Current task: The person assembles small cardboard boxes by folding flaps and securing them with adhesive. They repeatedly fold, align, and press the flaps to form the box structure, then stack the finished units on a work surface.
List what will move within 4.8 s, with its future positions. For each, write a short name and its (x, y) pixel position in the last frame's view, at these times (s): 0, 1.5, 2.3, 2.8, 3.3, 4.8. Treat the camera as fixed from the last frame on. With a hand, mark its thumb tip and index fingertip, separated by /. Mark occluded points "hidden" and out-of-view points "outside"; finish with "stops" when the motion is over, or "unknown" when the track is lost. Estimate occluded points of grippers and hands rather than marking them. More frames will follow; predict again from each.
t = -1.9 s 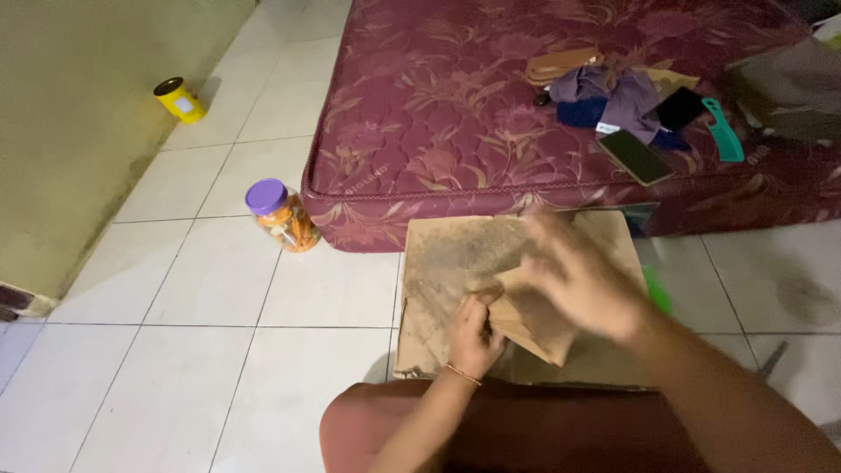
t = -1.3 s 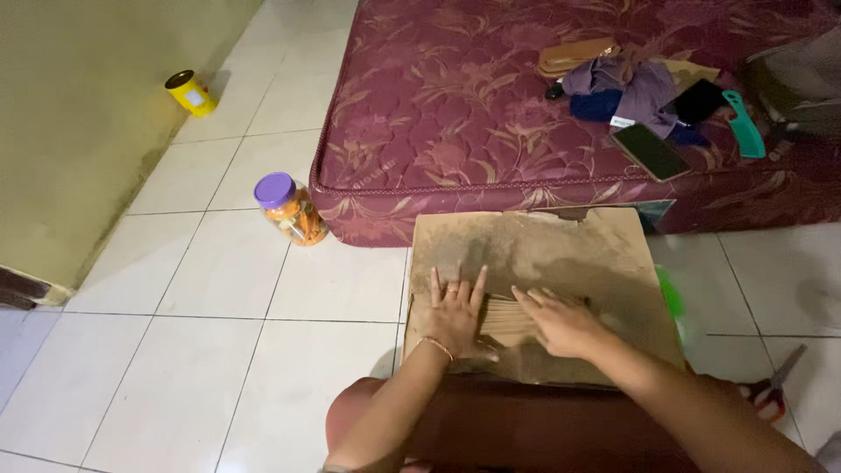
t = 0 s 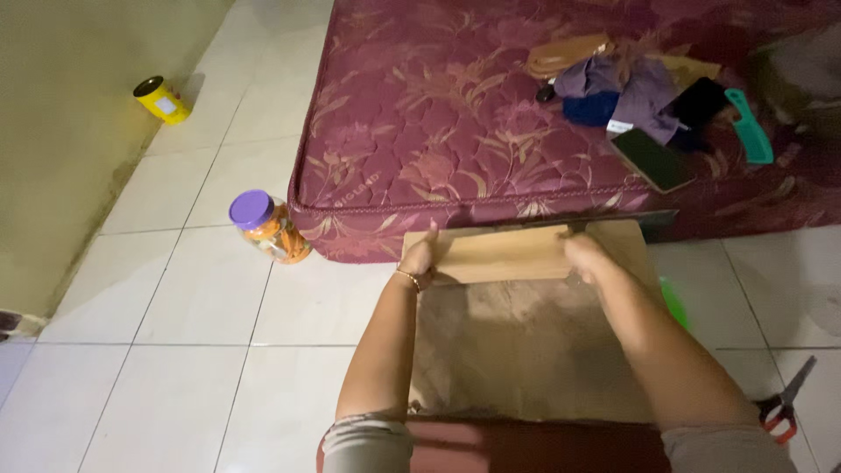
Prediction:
thick stack of brown paper sleeves: (501, 254) (505, 275) (507, 310) (519, 338) (511, 329) (465, 328)
left hand: (434, 227)/(451, 242) (516, 237)/(500, 199) (508, 306)/(484, 298) (505, 323)/(492, 305) (465, 317)/(497, 313) (498, 356)/(482, 340)
right hand: (550, 235)/(550, 248) (520, 280)/(543, 228) (503, 329)/(513, 301) (514, 339)/(517, 317) (496, 335)/(540, 299) (505, 330)/(506, 341)

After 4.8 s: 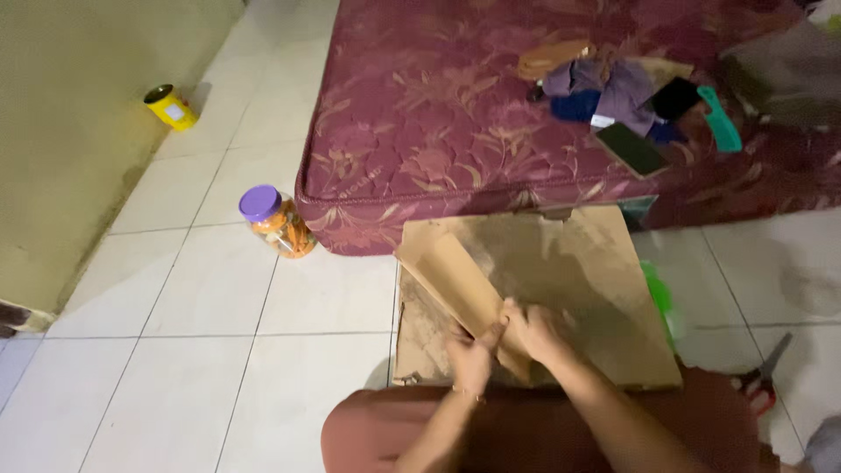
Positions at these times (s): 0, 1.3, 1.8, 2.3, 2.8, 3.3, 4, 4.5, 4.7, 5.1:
thick stack of brown paper sleeves: (470, 300) (520, 309) (496, 321) (466, 326) (456, 321) (487, 326) (510, 327) (493, 308) (506, 315) (502, 284)
left hand: (502, 322)/(486, 309) (489, 348)/(479, 319) (460, 322)/(460, 302) (476, 321)/(461, 308) (466, 311)/(453, 302) (506, 337)/(485, 320) (531, 343)/(512, 322) (473, 325)/(403, 298) (503, 351)/(461, 282) (444, 285)/(435, 258)
right hand: (507, 299)/(508, 314) (600, 244)/(577, 254) (503, 335)/(514, 299) (500, 301)/(502, 317) (516, 300)/(521, 332) (517, 290)/(500, 302) (533, 255)/(514, 286) (534, 327)/(527, 293) (543, 328)/(529, 287) (555, 288)/(554, 254)

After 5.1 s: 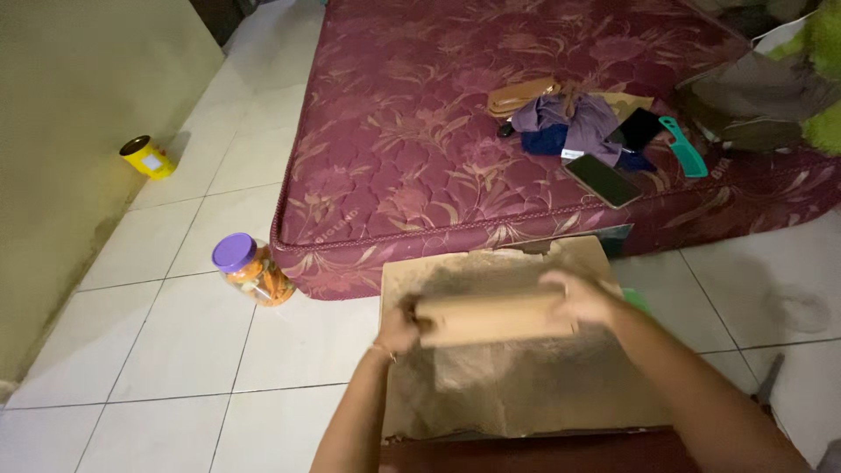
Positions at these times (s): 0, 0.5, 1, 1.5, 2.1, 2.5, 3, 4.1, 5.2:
thick stack of brown paper sleeves: (494, 318) (490, 277) (490, 274) stops
thin batch of brown paper sleeves: hidden hidden hidden (541, 339) (532, 354) (528, 353) (522, 351) stops
left hand: (434, 322)/(424, 293) (432, 262)/(424, 276) (520, 290)/(498, 228) (569, 371)/(573, 340) (539, 292)/(522, 227) (519, 290)/(530, 232) (549, 375)/(562, 357) (557, 372)/(566, 356) (548, 374)/(559, 356)
right hand: (550, 319)/(546, 282) (529, 250)/(531, 256) (634, 304)/(632, 296) (623, 344)/(626, 326) (598, 366)/(604, 319) (600, 366)/(603, 321) (607, 358)/(606, 318) (608, 357)/(605, 318) (600, 361)/(603, 318)

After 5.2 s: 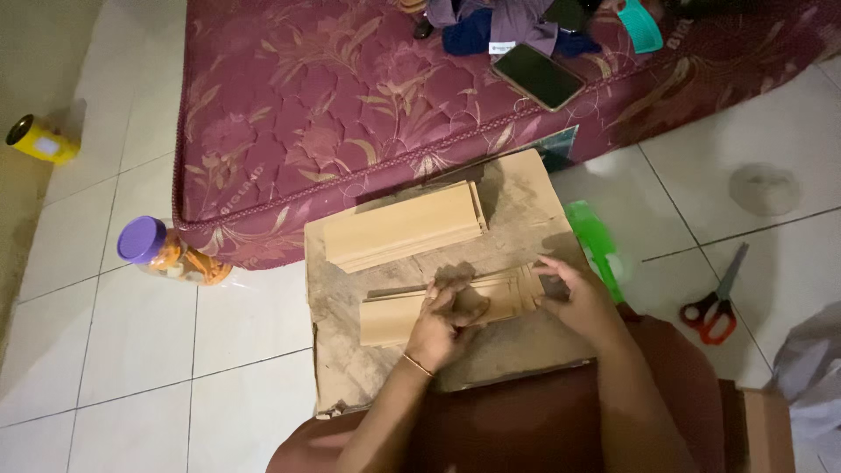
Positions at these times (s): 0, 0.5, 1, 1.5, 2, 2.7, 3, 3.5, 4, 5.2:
thin batch of brown paper sleeves: (453, 306) (453, 308) (449, 311) (450, 311) (450, 313) (449, 311) (448, 311) (446, 316) (445, 310) (430, 313)
left hand: (484, 327)/(491, 307) (488, 327)/(496, 306) (478, 327)/(486, 309) (480, 330)/(490, 310) (479, 330)/(486, 309) (477, 335)/(484, 314) (480, 334)/(483, 312) (479, 300)/(471, 273) (437, 246)/(437, 179) (453, 332)/(466, 310)
right hand: (540, 303)/(540, 256) (537, 304)/(538, 256) (531, 306)/(540, 259) (528, 306)/(539, 260) (524, 306)/(538, 262) (519, 311)/(543, 258) (517, 313)/(540, 257) (505, 315)/(507, 273) (508, 312)/(511, 270) (505, 310)/(503, 269)

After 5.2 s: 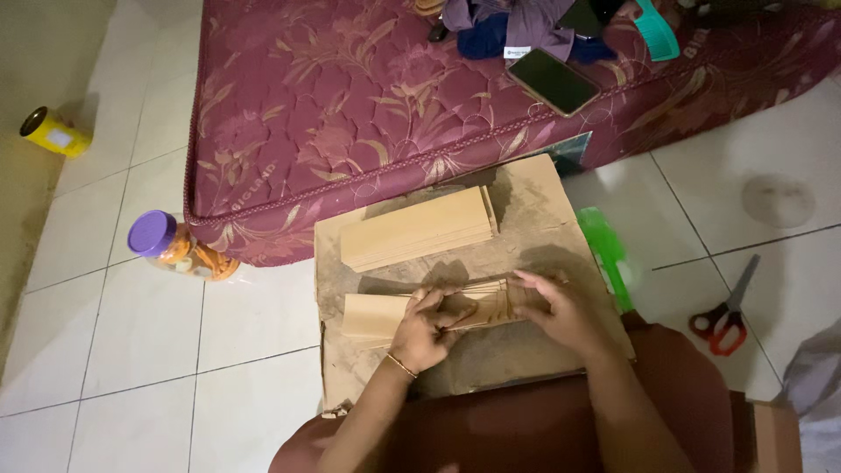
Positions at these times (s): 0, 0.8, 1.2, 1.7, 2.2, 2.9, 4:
thin batch of brown paper sleeves: (440, 310) (437, 314) (434, 315) (432, 315) (431, 316) (419, 317) (413, 334)
left hand: (462, 331)/(476, 308) (451, 339)/(472, 309) (448, 341)/(469, 310) (448, 340)/(466, 309) (446, 341)/(467, 306) (446, 332)/(442, 284) (426, 332)/(428, 331)

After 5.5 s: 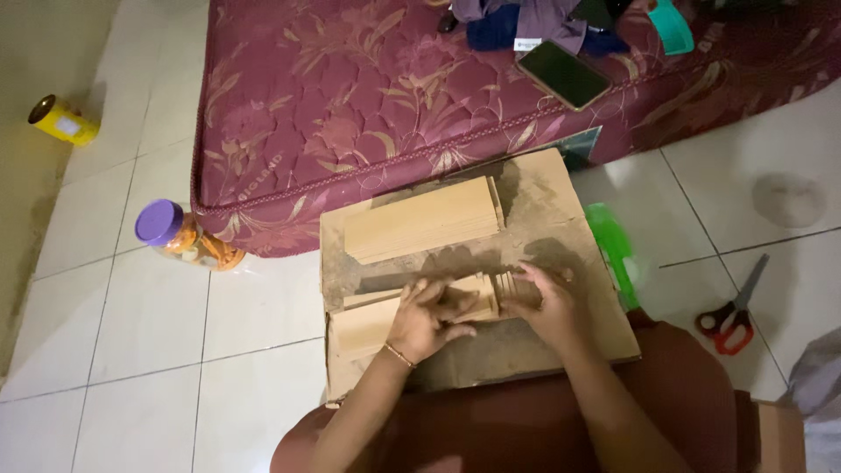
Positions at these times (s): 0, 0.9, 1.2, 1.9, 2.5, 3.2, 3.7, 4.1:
left hand: (475, 335)/(478, 296) (477, 330)/(477, 302) (468, 319)/(477, 304) (467, 334)/(467, 319) (466, 334)/(469, 315) (470, 336)/(471, 317) (463, 316)/(474, 312) (465, 331)/(468, 311)
right hand: (502, 301)/(520, 259) (504, 302)/(521, 262) (499, 306)/(522, 264) (509, 300)/(521, 261) (522, 317)/(513, 265) (517, 326)/(515, 266) stops

